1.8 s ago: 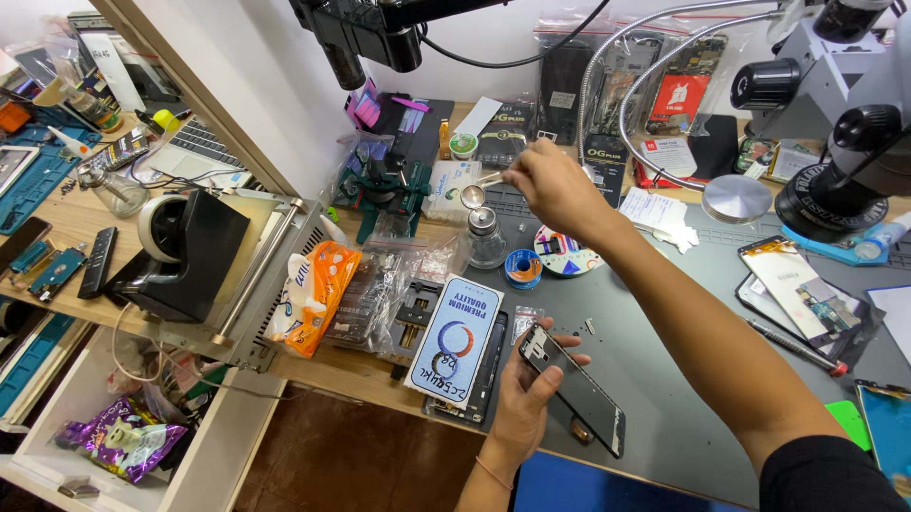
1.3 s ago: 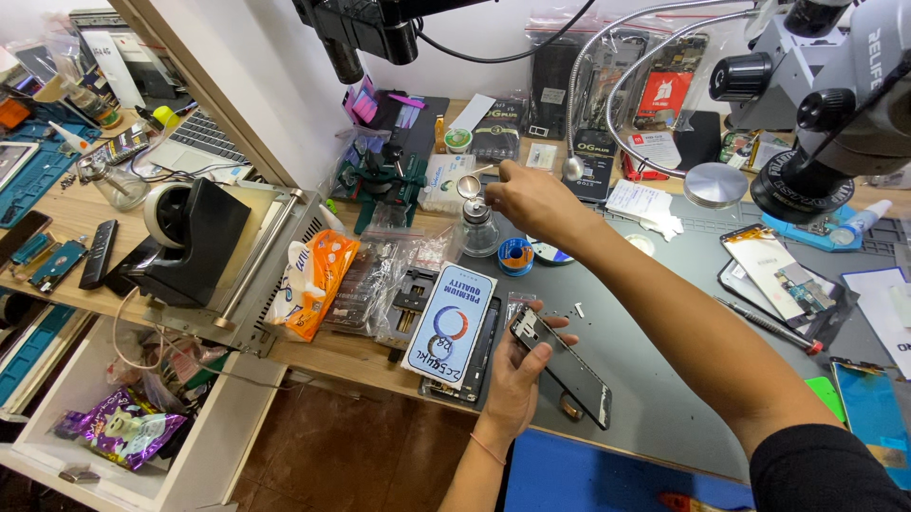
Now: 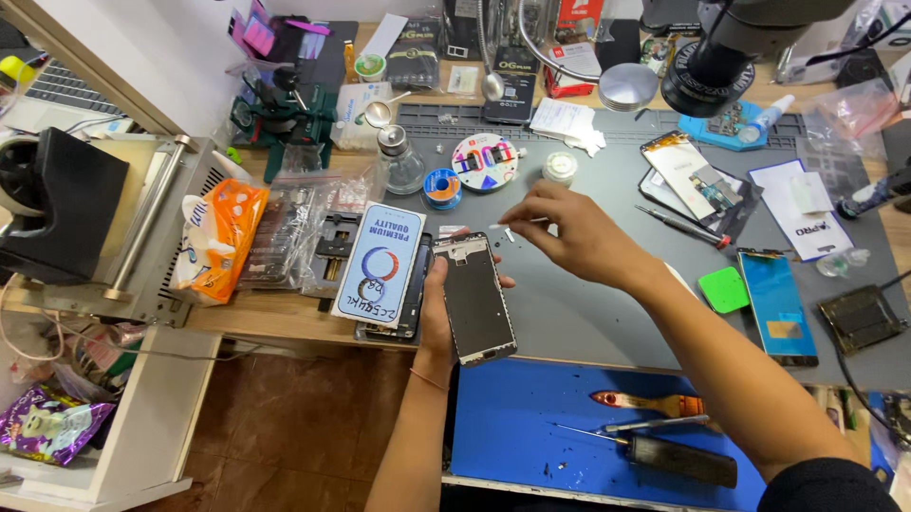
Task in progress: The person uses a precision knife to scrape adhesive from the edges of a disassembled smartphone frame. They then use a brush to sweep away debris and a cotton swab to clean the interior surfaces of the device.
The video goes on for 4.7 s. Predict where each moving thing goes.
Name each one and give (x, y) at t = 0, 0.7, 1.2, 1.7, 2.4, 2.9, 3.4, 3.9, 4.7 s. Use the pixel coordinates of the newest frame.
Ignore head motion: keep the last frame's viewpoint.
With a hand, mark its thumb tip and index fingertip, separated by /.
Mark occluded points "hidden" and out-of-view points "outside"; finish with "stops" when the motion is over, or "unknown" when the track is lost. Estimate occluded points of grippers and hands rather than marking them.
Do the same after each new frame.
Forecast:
black smartphone frame: (477, 299) (479, 307) (480, 306) (481, 307) (478, 308) (475, 306) (506, 309) (522, 284) (527, 286)
white cotton swab: (508, 223) (514, 245) (513, 271) (513, 280) (513, 320) (513, 351) (541, 345) (590, 326) (580, 315)
left hand: (437, 256)/(475, 238) (451, 265)/(482, 238) (453, 264)/(486, 240) (458, 264)/(492, 243) (454, 262)/(492, 243) (449, 261)/(484, 240) (482, 265)/(508, 240) (489, 250)/(506, 217) (475, 253)/(506, 223)
right hand: (513, 226)/(509, 222) (515, 247)/(519, 243) (519, 269)/(522, 267) (522, 276)/(528, 273) (526, 248)/(528, 249) (521, 347)/(525, 350) (550, 338)/(554, 340) (598, 328)/(590, 326) (583, 315)/(585, 314)

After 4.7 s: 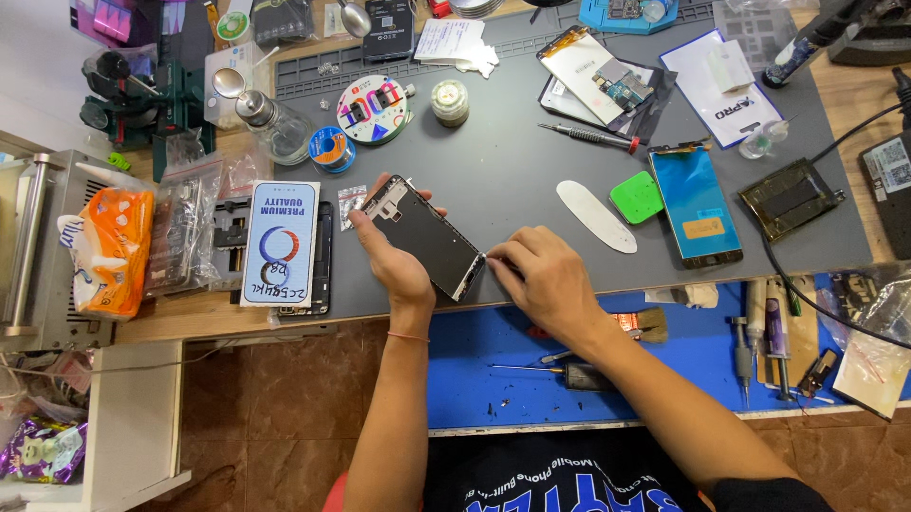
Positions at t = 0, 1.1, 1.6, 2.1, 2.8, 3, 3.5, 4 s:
white cotton swab: (488, 257) (483, 273) (487, 270) (484, 259) (482, 285) (478, 291) stops
left hand: (351, 217)/(389, 176) (349, 225)/(384, 186) (348, 226)/(385, 188) (348, 224)/(383, 190) (348, 232)/(380, 192) (348, 235)/(378, 192) stops
right hand: (491, 257)/(494, 256) (489, 272)/(489, 274) (492, 272)/(497, 273) (491, 260)/(495, 263) (484, 286)/(489, 287) (483, 290)/(487, 292) stops

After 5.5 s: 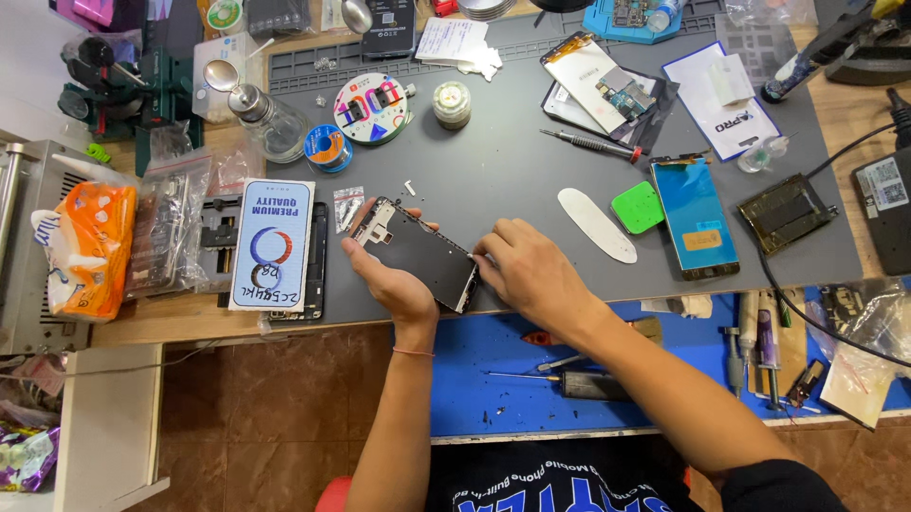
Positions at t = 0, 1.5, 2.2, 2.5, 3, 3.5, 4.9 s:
black smartphone frame: (416, 255) (413, 253) (408, 258) (408, 261) (412, 263) (419, 251) (422, 274)
white cotton swab: (473, 256) (425, 220) (473, 260) (475, 262) (478, 267) (488, 291) (440, 309)
left hand: (345, 244)/(374, 201) (344, 233)/(381, 194) (342, 234)/(377, 194) (339, 235)/(375, 197) (344, 247)/(380, 204) (356, 262)/(373, 200) (368, 305)/(379, 227)
right hand: (479, 255)/(486, 256) (431, 221)/(442, 221) (478, 259)/(489, 258) (409, 205)/(420, 205) (480, 269)/(491, 265) (485, 296)/(488, 288) (441, 308)/(440, 306)

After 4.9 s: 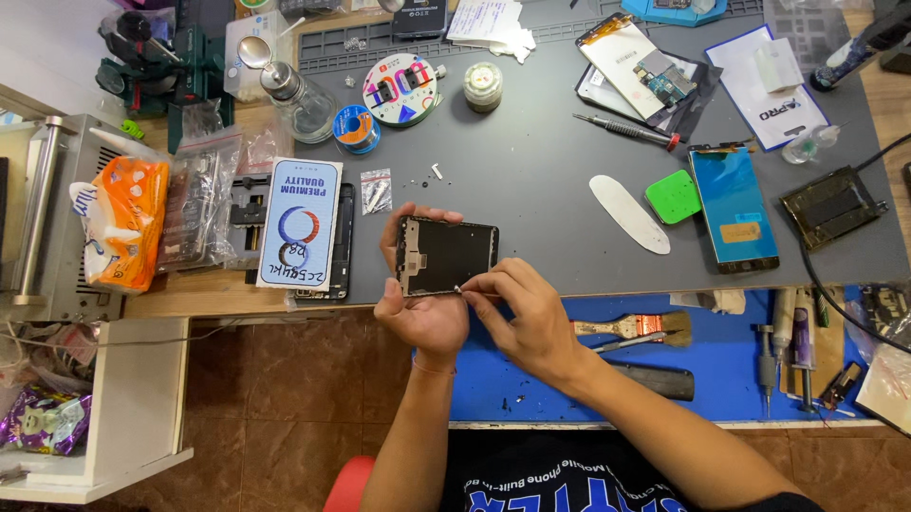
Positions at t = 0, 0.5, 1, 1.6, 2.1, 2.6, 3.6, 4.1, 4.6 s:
black smartphone frame: (448, 256) (453, 257) (461, 255) (443, 245) (368, 226) (370, 227) (366, 230) (369, 231) (387, 244)
white cotton swab: (464, 292) (450, 294) (445, 294) (528, 262) (548, 260) (445, 164) (290, 73) (386, 168) (458, 263)
left hand: (394, 284)/(407, 207) (408, 287)/(421, 207) (425, 284)/(436, 204) (373, 260)/(397, 185) (275, 228)/(312, 166) (293, 236)/(325, 167) (298, 242)/(329, 175) (298, 243)/(325, 176) (339, 283)/(339, 204)
right hand: (465, 291)/(465, 289) (459, 291)/(455, 290) (452, 295)/(454, 294) (538, 272)/(525, 262) (548, 258)/(536, 254) (439, 162)/(438, 157) (304, 74)/(306, 74) (389, 171)/(393, 160) (464, 266)/(463, 265)

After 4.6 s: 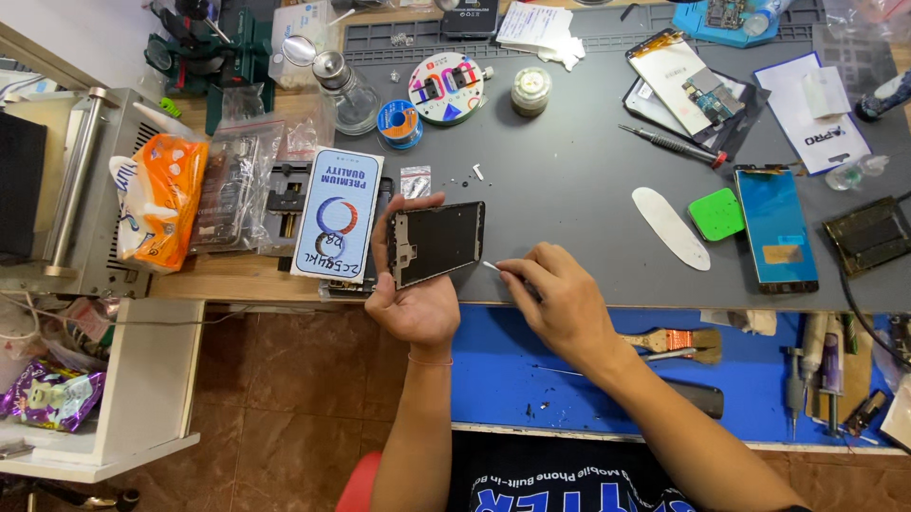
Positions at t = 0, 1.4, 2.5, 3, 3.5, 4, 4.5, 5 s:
black smartphone frame: (437, 243) (436, 269) (425, 240) (440, 245) (451, 249) (465, 253) (488, 263) (528, 280)
white cotton swab: (500, 267) (455, 311) (501, 259) (510, 291) (522, 298) (542, 320) (574, 278) (599, 271)
left hand: (387, 279)/(392, 199) (411, 326)/(396, 257) (358, 254)/(368, 198) (362, 243)/(390, 188) (372, 244)/(403, 189) (387, 242)/(418, 190) (411, 243)/(449, 195) (465, 242)/(508, 201)
right hand: (506, 270)/(504, 269) (465, 315)/(461, 311) (509, 260)/(509, 261) (516, 292)/(514, 288) (526, 300)/(525, 297) (547, 319)/(542, 317) (578, 281)/(576, 277) (583, 296)/(583, 279)

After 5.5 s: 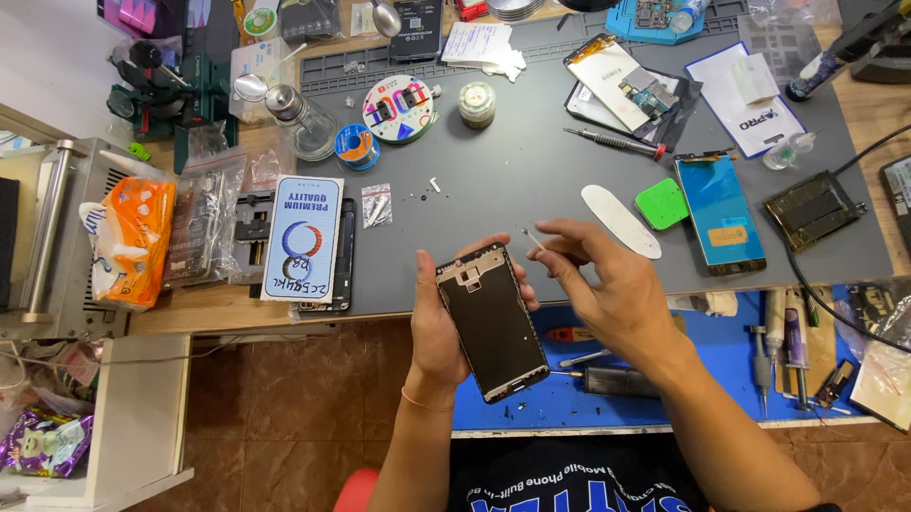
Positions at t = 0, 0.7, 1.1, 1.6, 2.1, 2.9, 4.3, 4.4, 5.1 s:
black smartphone frame: (492, 323) (498, 336) (498, 337) (496, 337) (497, 340) (501, 341) (498, 341) (497, 341) (495, 330)
white cotton swab: (539, 243) (520, 260) (517, 264) (515, 268) (521, 267) (514, 266) (474, 287) (476, 287) (490, 274)
left hand: (419, 256)/(506, 236) (432, 263)/(520, 251) (439, 262)/(525, 253) (436, 260)/(522, 255) (440, 258)/(528, 257) (453, 268)/(530, 266) (454, 268)/(517, 249) (451, 269)/(514, 247) (441, 272)/(505, 245)
right hand: (542, 252)/(536, 230) (541, 262)/(528, 258) (540, 270)/(525, 265) (540, 272)/(524, 269) (543, 269)/(529, 267) (535, 269)/(528, 262) (487, 298)/(483, 291) (485, 300)/(482, 295) (498, 287)/(500, 284)

